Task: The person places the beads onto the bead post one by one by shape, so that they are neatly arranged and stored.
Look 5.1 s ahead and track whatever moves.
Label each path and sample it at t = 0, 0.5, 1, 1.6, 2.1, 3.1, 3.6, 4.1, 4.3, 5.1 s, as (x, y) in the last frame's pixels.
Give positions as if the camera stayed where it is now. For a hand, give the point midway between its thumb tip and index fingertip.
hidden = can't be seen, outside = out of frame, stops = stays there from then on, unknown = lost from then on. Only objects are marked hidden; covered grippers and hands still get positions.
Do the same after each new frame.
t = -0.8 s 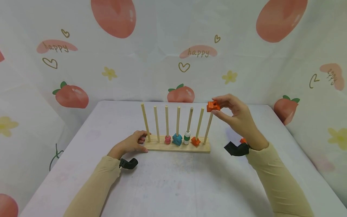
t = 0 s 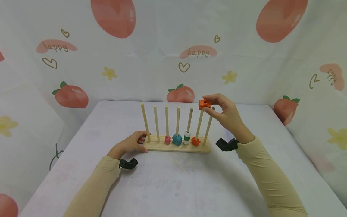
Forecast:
orange star-shaped bead: (204, 104) (204, 106) (196, 138) stops
orange star-shaped bead: (244, 142) (244, 142) (244, 142) (244, 142) (244, 142) (244, 142) (244, 142) (245, 141) (244, 142) (237, 132)
right hand: (203, 105) (203, 106) (203, 104) (206, 105) (224, 111) (244, 135) (243, 141) (241, 143) (242, 144) (235, 134)

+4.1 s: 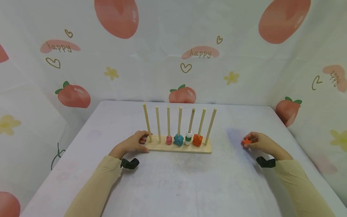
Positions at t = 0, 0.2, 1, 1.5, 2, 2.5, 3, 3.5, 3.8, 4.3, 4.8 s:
orange star-shaped bead: (247, 142) (246, 143) (239, 133) (233, 128) (230, 121) (223, 112) (213, 104) (206, 106) (206, 107) (206, 107) (199, 134)
right hand: (243, 144) (243, 145) (236, 134) (230, 129) (228, 121) (221, 112) (210, 105) (203, 106) stops

